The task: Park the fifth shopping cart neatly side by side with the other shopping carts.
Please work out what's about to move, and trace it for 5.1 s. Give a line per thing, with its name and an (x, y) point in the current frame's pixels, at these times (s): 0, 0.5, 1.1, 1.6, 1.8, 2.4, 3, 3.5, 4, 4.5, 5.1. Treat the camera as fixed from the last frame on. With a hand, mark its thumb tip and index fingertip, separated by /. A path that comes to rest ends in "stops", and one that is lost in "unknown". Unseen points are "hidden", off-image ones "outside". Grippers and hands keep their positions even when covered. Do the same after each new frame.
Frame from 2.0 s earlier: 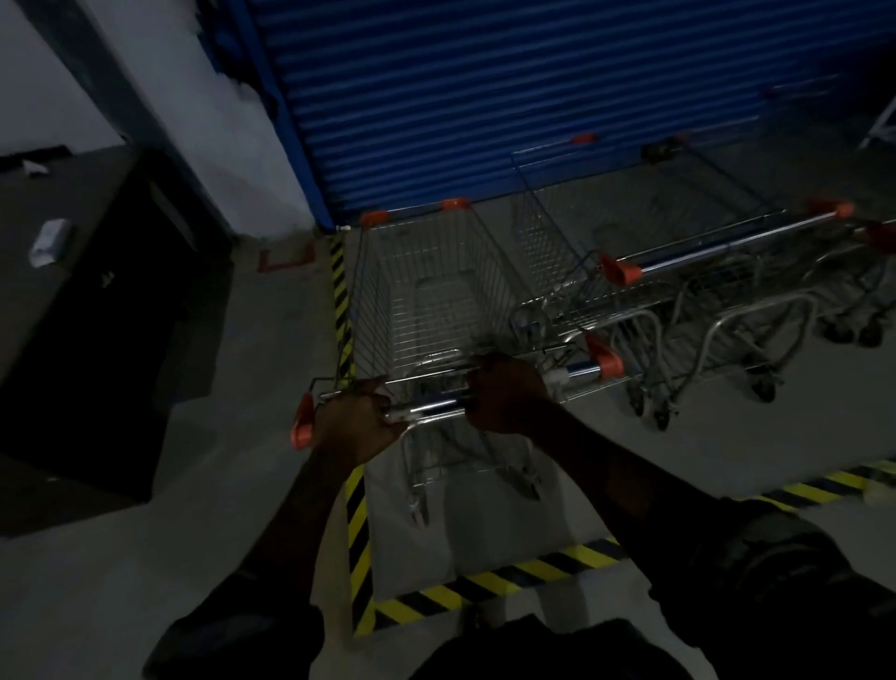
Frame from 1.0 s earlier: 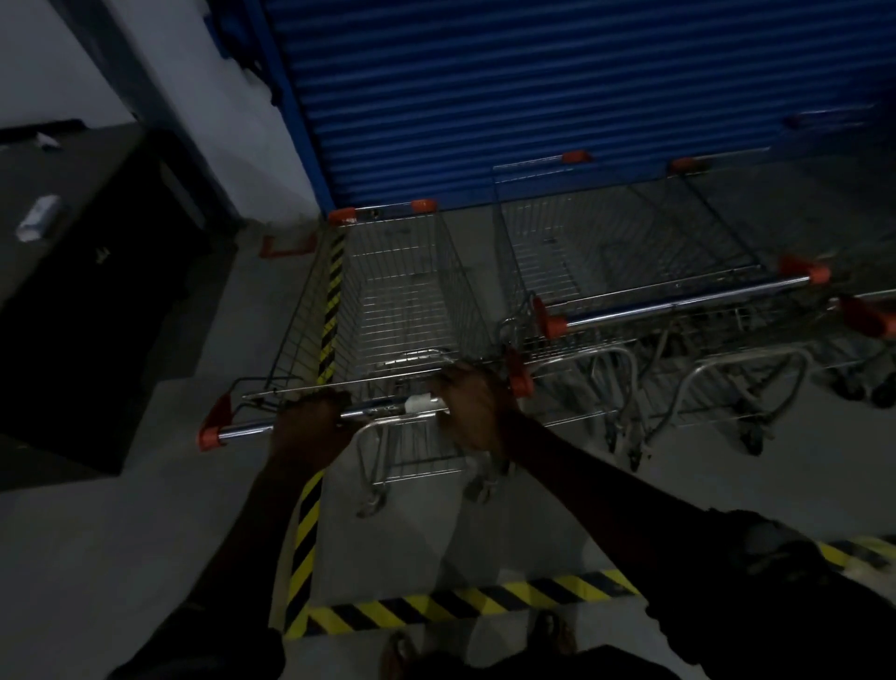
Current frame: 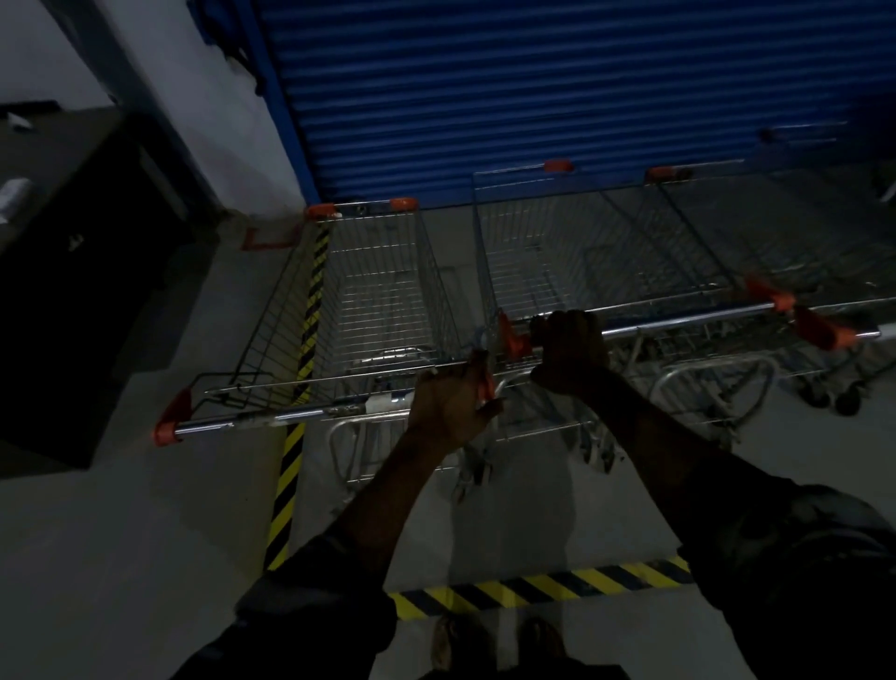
wire shopping cart with orange corners and white handle label: (353, 320) (359, 317) (359, 328) (361, 327) (361, 328) (365, 329) (380, 327) (380, 327) (375, 331) (371, 326) (365, 326)
wire shopping cart with plain chrome handle: (574, 269) (575, 299) (572, 307) (571, 305) (569, 307) (565, 307) (594, 303) (588, 301) (576, 309) (589, 309) (602, 310)
left hand: (501, 400)/(479, 345) (483, 432)/(456, 365) (504, 429)/(479, 366) (498, 429)/(482, 369) (508, 430)/(488, 368) (514, 431)/(495, 369) (578, 438)/(551, 389) (528, 431)/(488, 383) (512, 435)/(487, 387) (509, 429)/(488, 386) (621, 456)/(616, 408)
right hand: (532, 377)/(539, 342) (513, 419)/(504, 399) (507, 425)/(513, 415) (504, 433)/(506, 409) (501, 418)/(507, 405) (529, 434)/(516, 411) (601, 435)/(588, 397) (582, 419)/(576, 382) (572, 425)/(563, 402) (582, 428)/(574, 399) (696, 442)/(675, 390)

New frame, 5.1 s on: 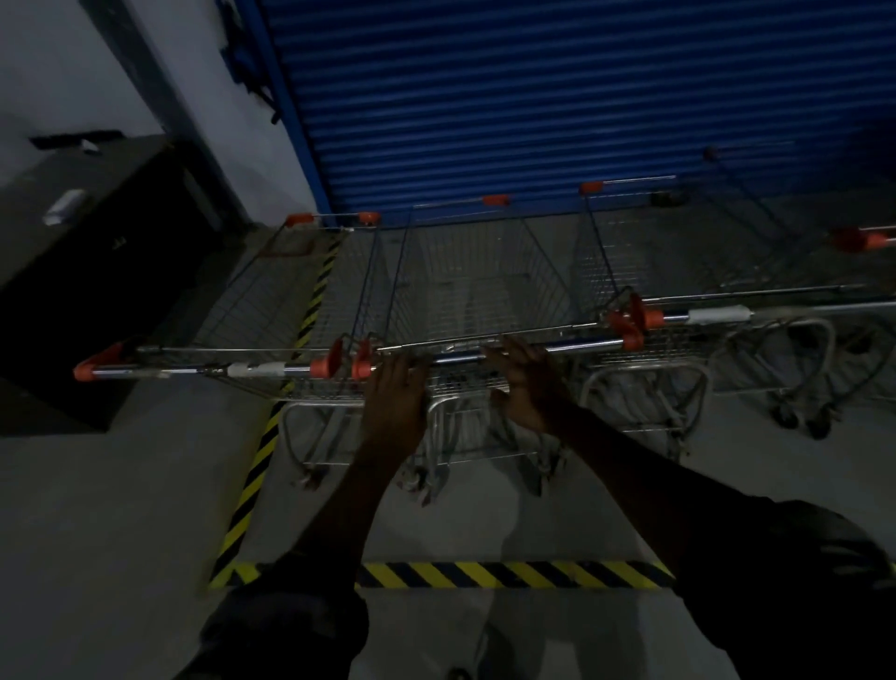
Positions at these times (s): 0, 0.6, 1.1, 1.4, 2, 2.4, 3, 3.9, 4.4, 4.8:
wire shopping cart with plain chrome handle: (473, 294) (502, 289) (466, 288) (460, 284) (465, 280) (478, 276) (504, 261) (505, 260) (503, 264) (484, 266)
left hand: (426, 400)/(424, 360) (475, 406)/(464, 360) (403, 380)/(408, 358) (402, 377)/(409, 352) (428, 363)/(419, 350) (443, 358)/(433, 344) (445, 342)/(432, 331) (454, 338)/(436, 333) (454, 345)/(440, 328) (361, 332)/(361, 301)
right hand: (490, 393)/(485, 351) (559, 395)/(547, 349) (509, 360)/(511, 350) (502, 356)/(505, 346) (512, 352)/(515, 339) (520, 349)/(526, 338) (528, 330)/(529, 321) (528, 335)/(529, 321) (529, 345)/(530, 320) (444, 362)/(440, 326)

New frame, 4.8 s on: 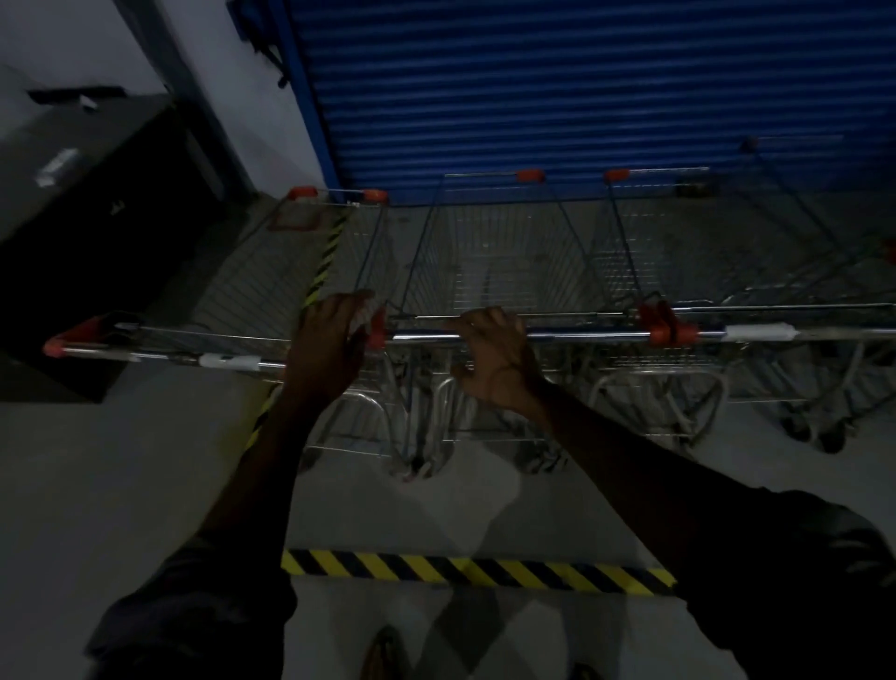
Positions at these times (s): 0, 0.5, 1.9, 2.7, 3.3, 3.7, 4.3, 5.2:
wire shopping cart with orange corners and white handle label: (287, 283) (270, 289) (313, 276) (317, 279) (316, 277) (306, 273) (304, 278) (320, 268)
wire shopping cart with plain chrome handle: (497, 266) (426, 271) (449, 267) (470, 269) (474, 270) (488, 273) (495, 273) (476, 269)
left hand: (356, 332)/(357, 297) (226, 358)/(241, 347) (290, 335)/(297, 322) (290, 335)/(299, 325) (302, 337)/(308, 315) (374, 356)/(380, 317) (369, 334)/(375, 308) (761, 391)/(761, 338)
right hand: (446, 371)/(444, 329) (272, 383)/(288, 350) (356, 337)/(351, 322) (352, 350)/(371, 324) (379, 352)/(383, 311) (445, 358)/(443, 331) (457, 340)/(444, 325) (809, 384)/(813, 336)

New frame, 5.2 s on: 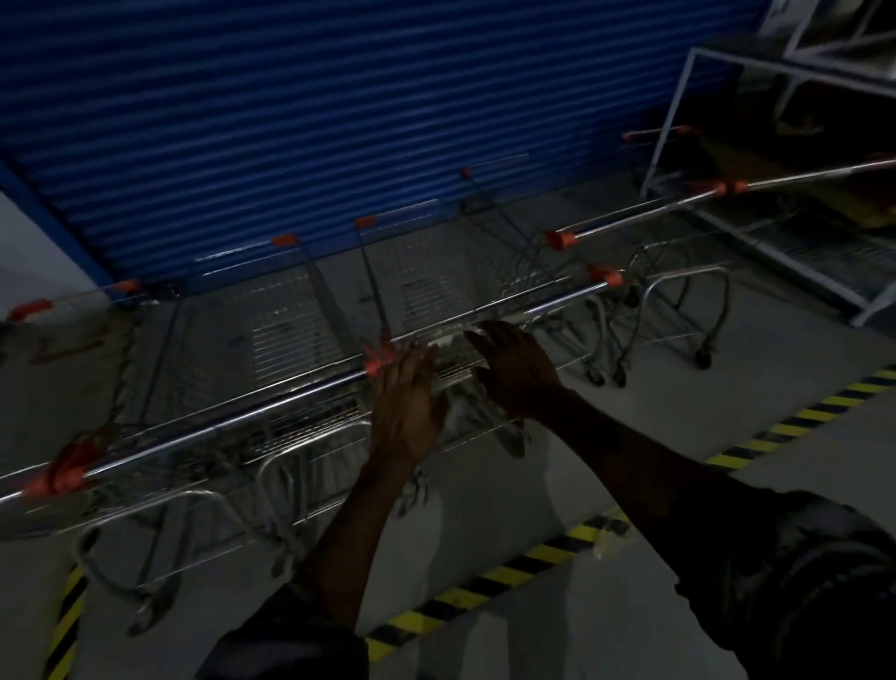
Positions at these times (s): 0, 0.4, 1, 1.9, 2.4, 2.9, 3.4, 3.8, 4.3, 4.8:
wire shopping cart with one small orange corner: (574, 224) (574, 224) (574, 224) (543, 228) (548, 238) (564, 240) (572, 245) (575, 246) (588, 258) (572, 256)
left hand: (444, 394)/(435, 349) (519, 342)/(515, 296) (616, 275)/(603, 243) (633, 262)/(620, 225) (667, 241)/(639, 240) (661, 265)/(647, 252) (684, 262)/(664, 245) (701, 247)/(670, 251) (717, 266)/(705, 263) (681, 265)/(668, 263)
right hand: (483, 373)/(476, 333) (553, 324)/(549, 288) (640, 264)/(622, 228) (643, 229)/(632, 220) (671, 235)/(657, 235) (686, 233)/(674, 233) (695, 242)/(680, 242) (694, 247)/(681, 247) (735, 248)/(719, 247) (703, 253)/(689, 254)

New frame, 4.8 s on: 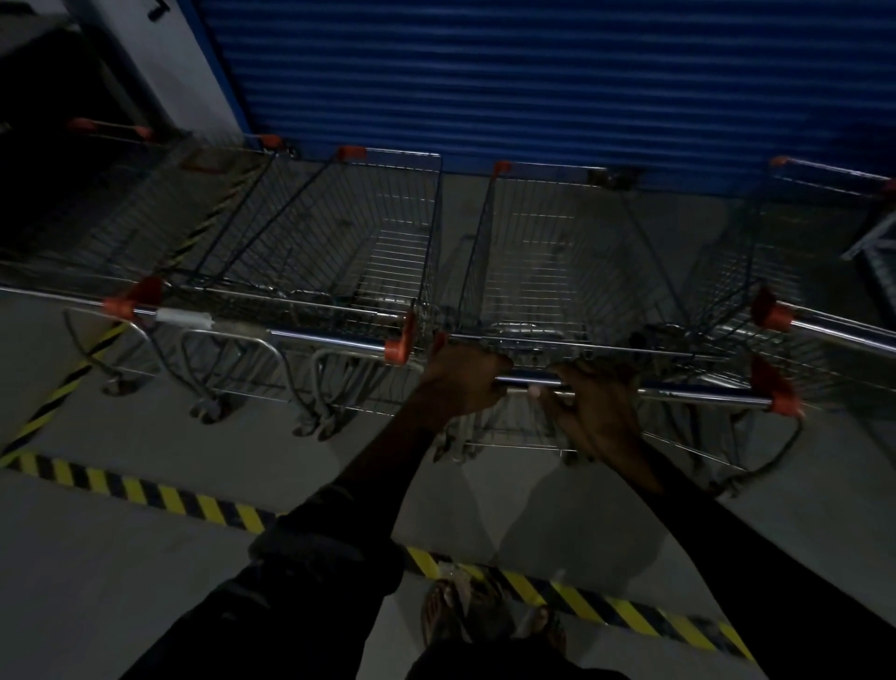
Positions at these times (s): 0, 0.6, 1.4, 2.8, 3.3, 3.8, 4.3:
wire shopping cart with one small orange corner: (567, 292) (547, 288) (542, 281) (601, 289) (602, 281) (660, 287) (664, 285)
wire shopping cart with two orange front corners: (819, 266) (819, 266) (819, 266) (819, 266) (819, 266) (868, 293) (889, 309)
left hand: (504, 381)/(501, 368) (487, 375)/(483, 360) (483, 369)/(487, 344) (603, 384)/(580, 362) (609, 377)/(583, 358) (788, 388)/(787, 336) (856, 409)/(879, 354)
right hand: (535, 384)/(549, 373) (520, 382)/(534, 369) (514, 374)/(530, 362) (723, 410)/(696, 373) (716, 401)/(691, 368) (859, 373)/(870, 331) outside

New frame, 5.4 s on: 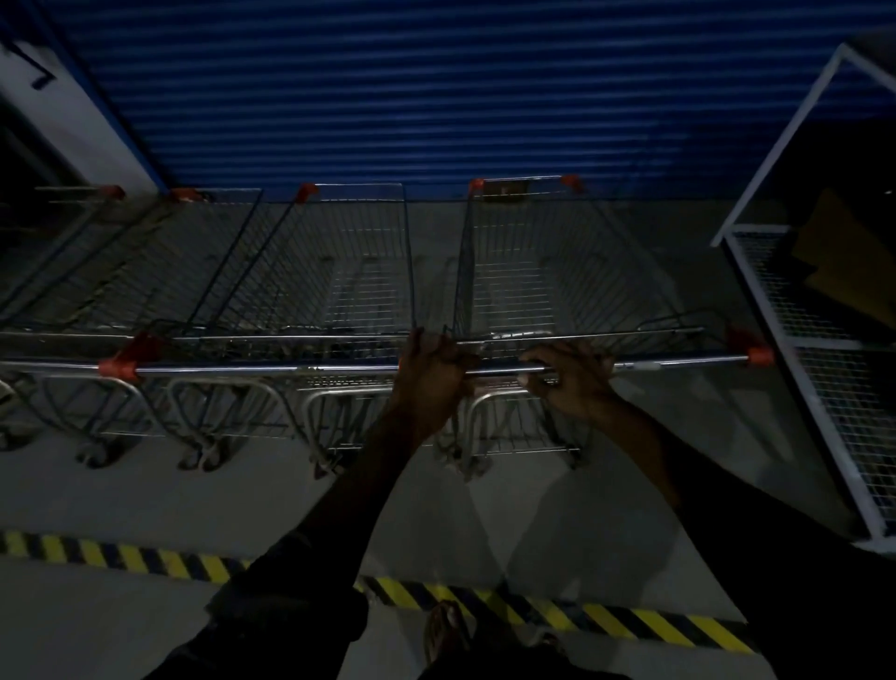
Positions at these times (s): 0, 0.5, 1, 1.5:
wire shopping cart with two orange front corners: (553, 287) (514, 279) (545, 284) (562, 288)
left hand: (464, 390)/(461, 359) (430, 383)/(429, 351) (427, 377)/(434, 339) (434, 378)/(441, 341)
right hand: (518, 377)/(520, 361) (498, 363)/(499, 346) (497, 368)/(507, 353) (506, 369)/(515, 355)

